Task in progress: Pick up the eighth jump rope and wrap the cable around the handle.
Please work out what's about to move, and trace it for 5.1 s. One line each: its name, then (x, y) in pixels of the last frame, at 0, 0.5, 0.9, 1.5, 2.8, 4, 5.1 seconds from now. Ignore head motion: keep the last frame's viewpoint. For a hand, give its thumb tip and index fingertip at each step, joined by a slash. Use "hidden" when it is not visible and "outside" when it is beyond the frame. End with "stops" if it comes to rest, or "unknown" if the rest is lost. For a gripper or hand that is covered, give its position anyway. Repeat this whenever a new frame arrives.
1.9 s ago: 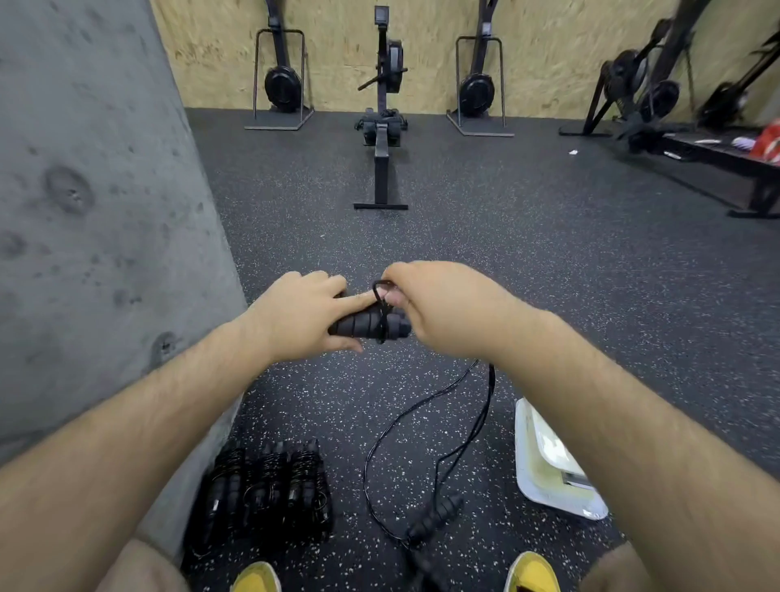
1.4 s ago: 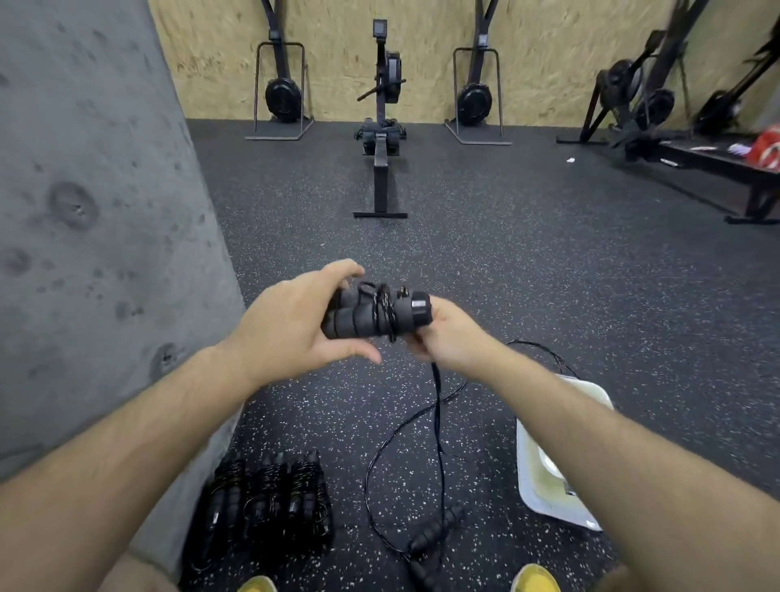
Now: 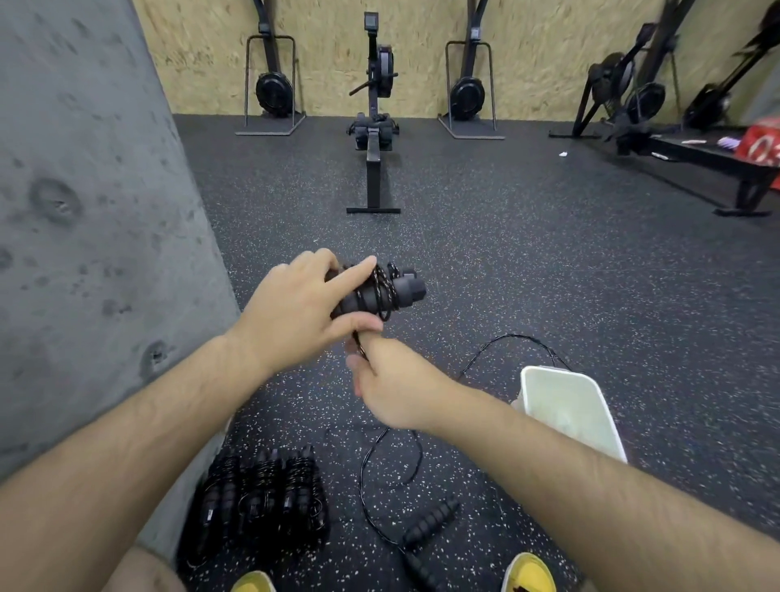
black jump rope with foam handles: (377, 292) (374, 319) (388, 355) (390, 279) (402, 296) (366, 269) (331, 238)
left hand: (378, 319)/(365, 263) (351, 343)/(357, 274) (363, 374)/(385, 334) (371, 320)/(361, 262) (368, 320)/(375, 264) (353, 298)/(347, 246) (327, 262)/(324, 236)
right hand: (350, 357)/(350, 359) (362, 350)/(369, 354) (380, 305)/(381, 306) (368, 342)/(371, 356) (400, 317)/(387, 317) (362, 292)/(357, 293) (432, 204)/(424, 227)

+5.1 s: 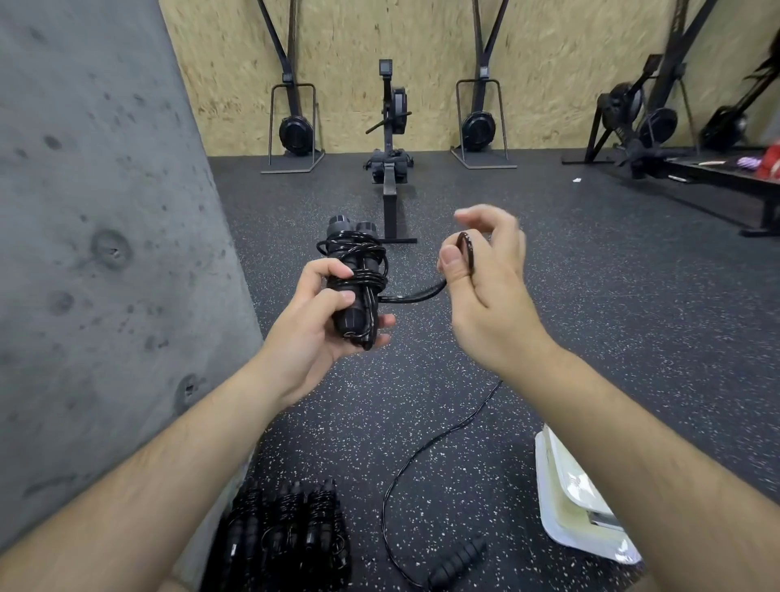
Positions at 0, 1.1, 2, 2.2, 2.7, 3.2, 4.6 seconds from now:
black jump rope with foam handles: (357, 280) (359, 278) (355, 283) (367, 288) (363, 283) (353, 291) (299, 337)
left hand: (354, 302)/(351, 278) (347, 279)/(359, 262) (345, 282)/(359, 265) (351, 282)/(372, 271) (366, 309)/(392, 264) (355, 319)/(363, 271) (294, 332)/(299, 318)
right hand: (450, 248)/(443, 268) (406, 303)/(393, 283) (376, 311)/(366, 293) (384, 304)/(374, 288) (367, 313)/(373, 321) (396, 290)/(395, 300) (312, 329)/(299, 310)

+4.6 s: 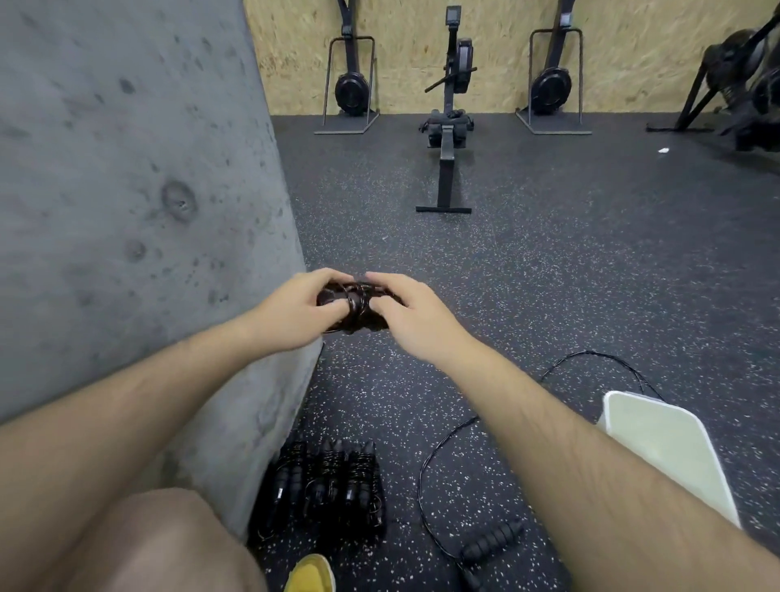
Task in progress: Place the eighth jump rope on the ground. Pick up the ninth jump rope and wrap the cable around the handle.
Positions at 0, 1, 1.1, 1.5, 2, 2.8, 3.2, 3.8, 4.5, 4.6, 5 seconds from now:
black jump rope with foam handles: (356, 305) (314, 447) (305, 449) (291, 473) hidden hidden hidden hidden hidden hidden hidden
black jump rope with foam handles: (484, 551) (484, 551) (484, 551) (484, 551) (484, 551) (482, 549) (467, 562) (477, 491) (489, 351) (480, 346) (474, 323)
left hand: (351, 300)/(356, 285) (317, 468)/(311, 432) (305, 465)/(295, 445) (303, 491)/(275, 473) (331, 422)/(331, 401) (464, 551)/(461, 543) (448, 560)/(451, 544) (456, 438)/(462, 441) (500, 293)/(495, 316) (498, 285)/(491, 304) (495, 278)/(488, 278)
right hand: (371, 298)/(357, 277) (320, 463)/(313, 428) (316, 457)/(299, 429) (302, 469)/(305, 446) (337, 421)/(341, 404) (486, 552)/(492, 528) (463, 583)/(473, 533) (468, 450)/(469, 449) (508, 277)/(503, 290) (500, 289)/(492, 296) (493, 266)/(474, 280)

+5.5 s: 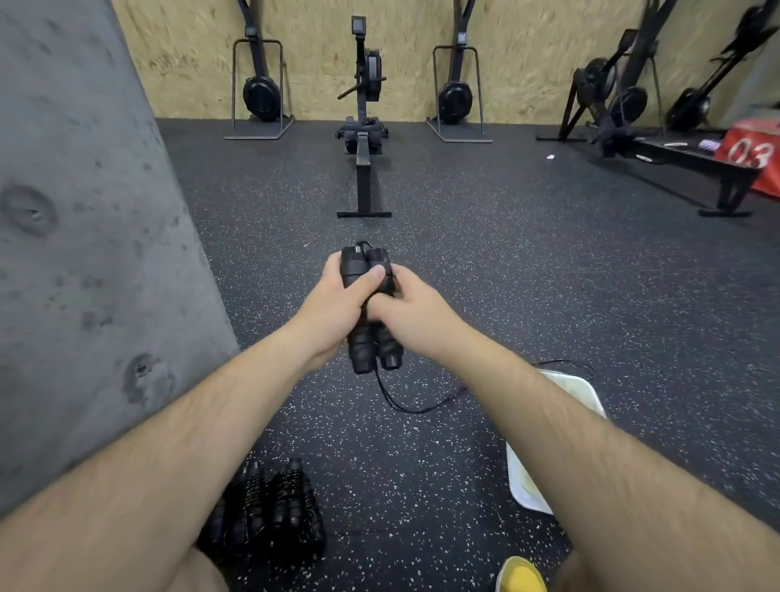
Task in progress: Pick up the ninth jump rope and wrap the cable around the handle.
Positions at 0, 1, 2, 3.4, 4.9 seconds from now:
black jump rope with foam handles: (370, 309) (388, 295) (288, 267) (340, 282) (348, 361)
left hand: (381, 268)/(371, 256) (399, 336)/(366, 277) (277, 308)/(270, 226) (339, 321)/(328, 255) (341, 384)/(353, 328)
right hand: (369, 301)/(368, 280) (397, 318)/(415, 286) (351, 314)/(347, 334) (355, 332)/(357, 356) (359, 333)/(371, 331)

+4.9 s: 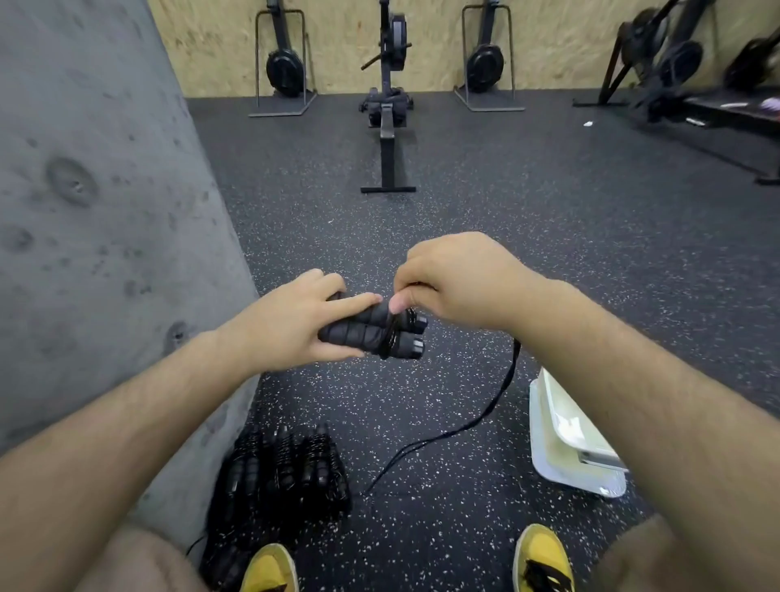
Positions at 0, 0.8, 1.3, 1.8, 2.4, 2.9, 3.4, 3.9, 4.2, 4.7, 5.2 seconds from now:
black jump rope with foam handles: (372, 328) (359, 275) (386, 328) (400, 271) (376, 318) (406, 291) (360, 314) (418, 321) (396, 260) (390, 330) (415, 301)
left hand: (366, 348)/(377, 294) (356, 297)/(357, 239) (379, 360)/(364, 305) (393, 312)/(373, 239) (372, 335)/(380, 291) (396, 340)/(376, 254) (361, 306)/(361, 294) (403, 349)/(378, 274) (394, 285)/(366, 240) (368, 287)/(352, 311) (413, 362)/(396, 249)
right hand: (382, 297)/(395, 296) (370, 337)/(383, 350) (384, 306)/(393, 297) (415, 299)/(396, 315) (378, 286)/(390, 289) (407, 317)/(400, 330) (359, 314)/(372, 314) (392, 276)/(386, 288) (351, 339)/(357, 349) (356, 304)/(370, 292) (395, 281)/(391, 285)

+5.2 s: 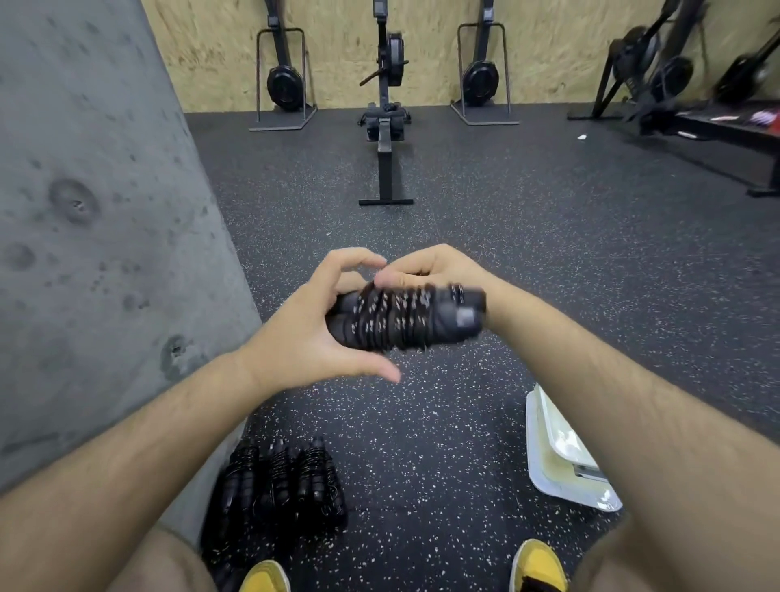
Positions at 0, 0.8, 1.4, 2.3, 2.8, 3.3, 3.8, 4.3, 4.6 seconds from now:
black jump rope with foam handles: (403, 316) (317, 220) (333, 225) (346, 236) (345, 237) (354, 238) (362, 237) (357, 230) (351, 231)
left hand: (400, 377)/(384, 267) (302, 201)/(364, 230) (307, 197)/(367, 219) (326, 209)/(379, 225) (324, 210)/(381, 225) (329, 207)/(376, 224) (340, 206)/(366, 212) (322, 199)/(344, 182) (330, 212)/(338, 183)
right hand: (384, 297)/(381, 301) (350, 270)/(364, 229) (403, 255)/(363, 178) (343, 288)/(338, 203) (369, 252)/(355, 189) (391, 250)/(370, 216) (383, 287)/(376, 275) (376, 283)/(369, 271) (396, 264)/(376, 253)

